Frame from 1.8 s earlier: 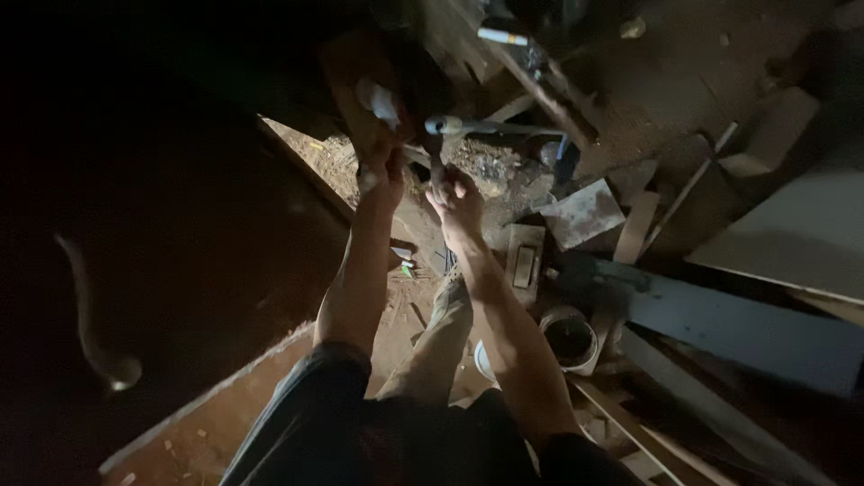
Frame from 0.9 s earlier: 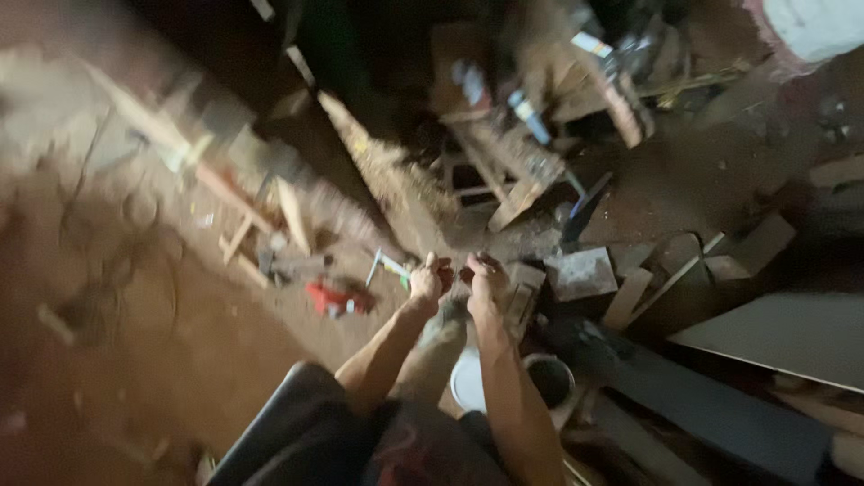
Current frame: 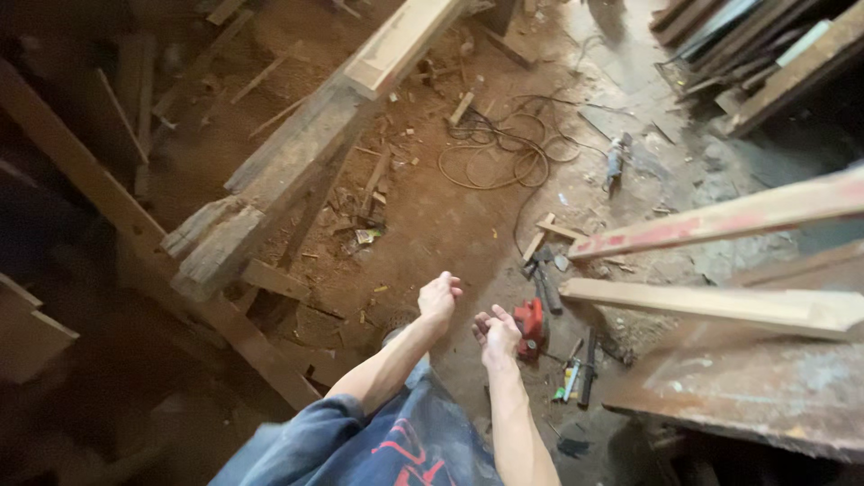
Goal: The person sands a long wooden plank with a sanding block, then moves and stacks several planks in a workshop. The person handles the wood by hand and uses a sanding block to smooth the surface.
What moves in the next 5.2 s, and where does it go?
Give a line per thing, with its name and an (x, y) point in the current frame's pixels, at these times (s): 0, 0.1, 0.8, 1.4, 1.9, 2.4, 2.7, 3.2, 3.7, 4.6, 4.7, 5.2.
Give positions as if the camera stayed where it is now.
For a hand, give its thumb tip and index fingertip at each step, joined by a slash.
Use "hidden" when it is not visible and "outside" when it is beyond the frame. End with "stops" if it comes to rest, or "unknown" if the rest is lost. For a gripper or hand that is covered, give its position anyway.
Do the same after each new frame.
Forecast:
long pale plank with red patches: (409, 38) (409, 38) (409, 38) (409, 38) (409, 38) (463, 28) (472, 25) (501, 8) outside (575, 47) (622, 54) (840, 46)
left hand: (447, 277)/(458, 284) (433, 266)/(443, 272) (442, 165)/(444, 165) (515, 49)/(507, 54) outside outside outside outside outside outside outside outside
right hand: (490, 322)/(496, 307) (477, 312)/(483, 295) (492, 196)/(486, 189) (548, 49)/(542, 44) outside outside outside outside outside outside outside outside

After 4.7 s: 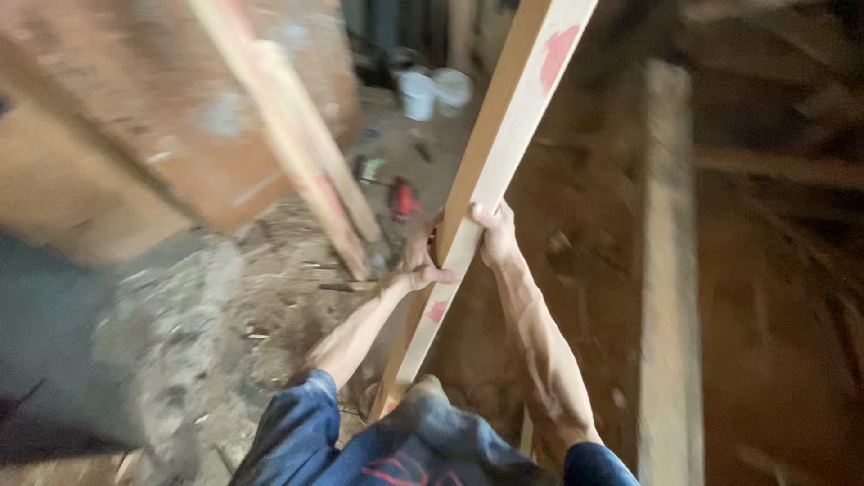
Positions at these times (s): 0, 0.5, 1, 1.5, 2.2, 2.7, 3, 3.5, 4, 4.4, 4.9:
long pale plank with red patches: (475, 189) (322, 87) (245, 78) (223, 166) (394, 263) stops
pink-painted plank with holes: (669, 162) (669, 162) (669, 162) (669, 162) (669, 162) (669, 162) (669, 162) (669, 162) (669, 162) (669, 162) (587, 173)
left hand: (461, 279)/(450, 204) (329, 166)/(311, 102) (304, 245)/(279, 238) (350, 292)/(345, 293) (382, 244)/(393, 254) (446, 222)/(442, 228) (507, 177)/(502, 176) (555, 120)/(550, 121) (547, 90)/(541, 93) (558, 87)/(551, 87) (524, 131)/(518, 136)
right hand: (476, 210)/(471, 191) (283, 62)/(304, 18) (218, 102)/(268, 55) (250, 145)/(271, 111) (436, 243)/(443, 242) (510, 212)/(514, 214) (562, 191)/(560, 199) (589, 156)/(585, 159) (565, 107)/(561, 111) (560, 116)/(559, 117) (563, 123)/(559, 125)

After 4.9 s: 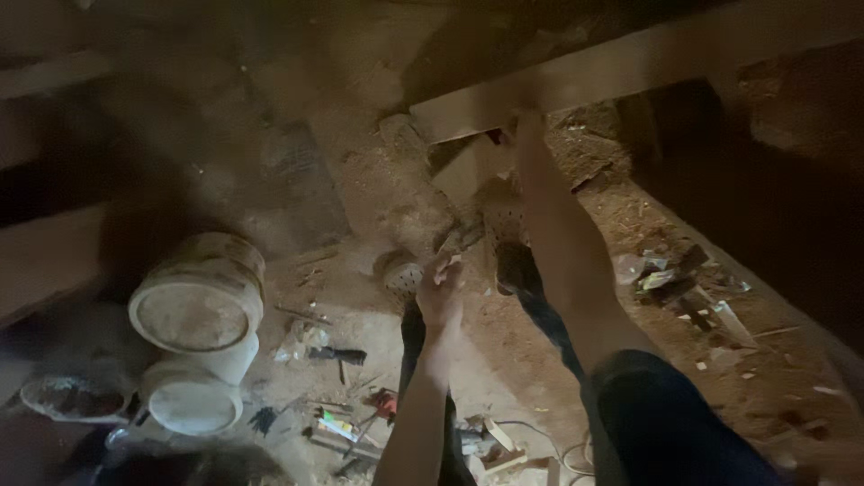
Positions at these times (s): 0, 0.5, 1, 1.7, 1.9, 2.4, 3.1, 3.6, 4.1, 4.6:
pink-painted plank with holes: (648, 61) (641, 92) outside hidden outside outside outside outside outside outside
left hand: (456, 265)/(446, 256) (433, 273)/(426, 277) (216, 369)/(207, 294) unknown
right hand: (505, 76)/(497, 95) (522, 119)/(502, 132) (555, 356)/(537, 295) unknown

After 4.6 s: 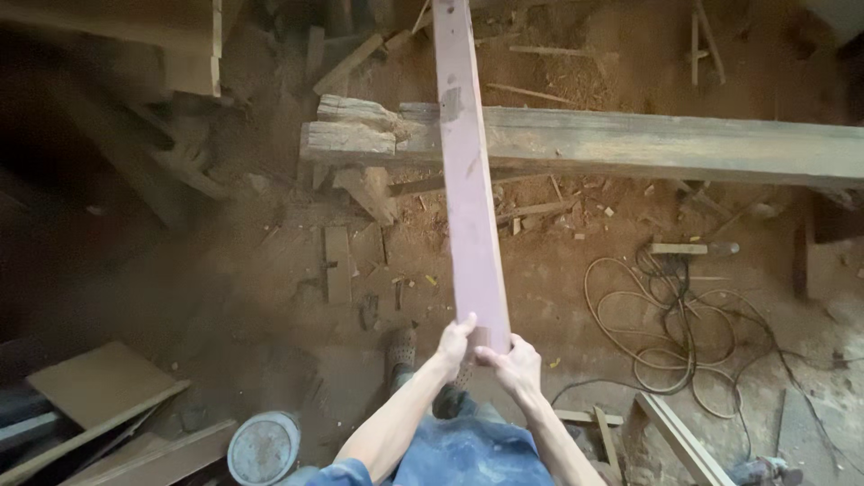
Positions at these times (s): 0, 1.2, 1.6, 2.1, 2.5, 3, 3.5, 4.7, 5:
pink-painted plank with holes: (464, 142) (440, 159) (427, 146) (428, 144) (430, 98) (417, 120) (415, 159) hidden hidden
left hand: (473, 315)/(484, 317) (454, 311)/(419, 310) (432, 321)/(413, 332) (432, 326)/(412, 336) (440, 249)/(425, 269) (420, 258)/(402, 276) (417, 260)/(395, 270) (729, 316)/(702, 323) (813, 316)/(795, 321)
right hand: (481, 353)/(497, 344) (461, 322)/(462, 331) (440, 317)/(447, 333) (440, 324)/(445, 340) (448, 246)/(448, 260) (429, 256)/(432, 271) (450, 262)/(434, 275) (703, 380)/(694, 383) (780, 402)/(782, 397)

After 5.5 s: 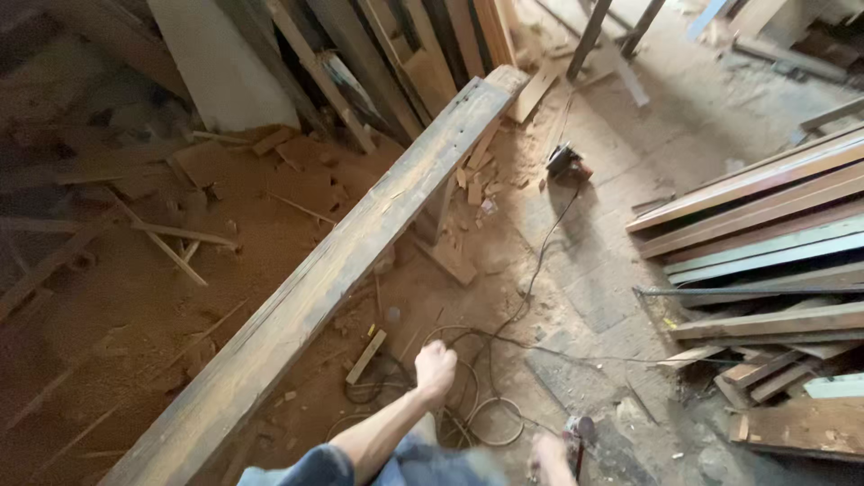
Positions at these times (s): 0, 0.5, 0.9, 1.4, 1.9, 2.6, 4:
weathered grey plank with saw cuts: hidden hidden (439, 51) (439, 51) (439, 51) outside (402, 103)
left hand: (448, 355)/(445, 360) (497, 247)/(491, 242) (549, 140)/(545, 147) (516, 37)/(513, 43) outside/(454, 8) outside (438, 7)/(432, 39)
right hand: (535, 429)/(530, 424) (566, 262)/(566, 261) (600, 162)/(598, 158) (563, 80)/(561, 78) outside outside (520, 10)/(518, 14)

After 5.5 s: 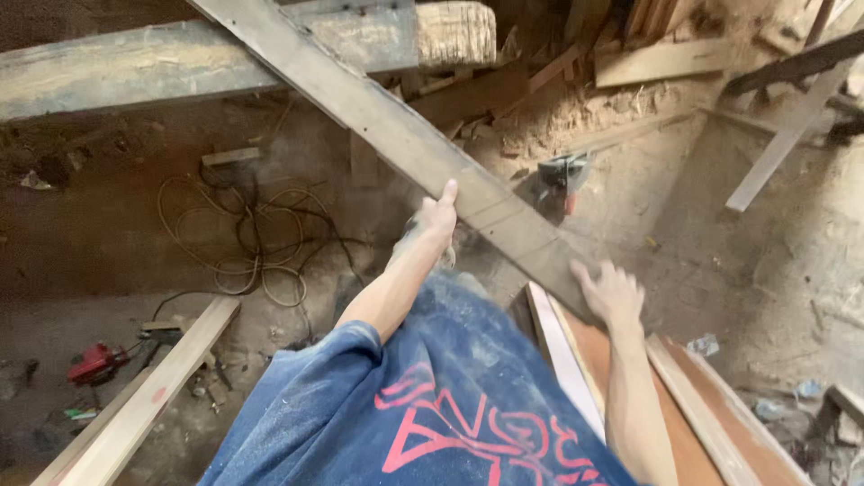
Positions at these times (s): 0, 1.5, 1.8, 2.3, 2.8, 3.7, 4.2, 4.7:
weathered grey plank with saw cuts: (412, 149) (254, 113) (268, 93) (256, 61) (278, 62) (190, 2) outside (179, 13)
left hand: (453, 186)/(444, 199) (329, 298)/(334, 299) (360, 312)/(363, 316) (371, 272)/(373, 280) (388, 267)/(392, 274) (319, 197)/(329, 214) (291, 179)/(304, 203) (268, 165)/(283, 191)
right hand: (571, 268)/(599, 267) (338, 315)/(379, 297) (349, 306)/(385, 298) (372, 297)/(369, 288) (415, 283)/(407, 269) (300, 185)/(333, 184) (272, 163)/(308, 167) (264, 171)/(286, 175)

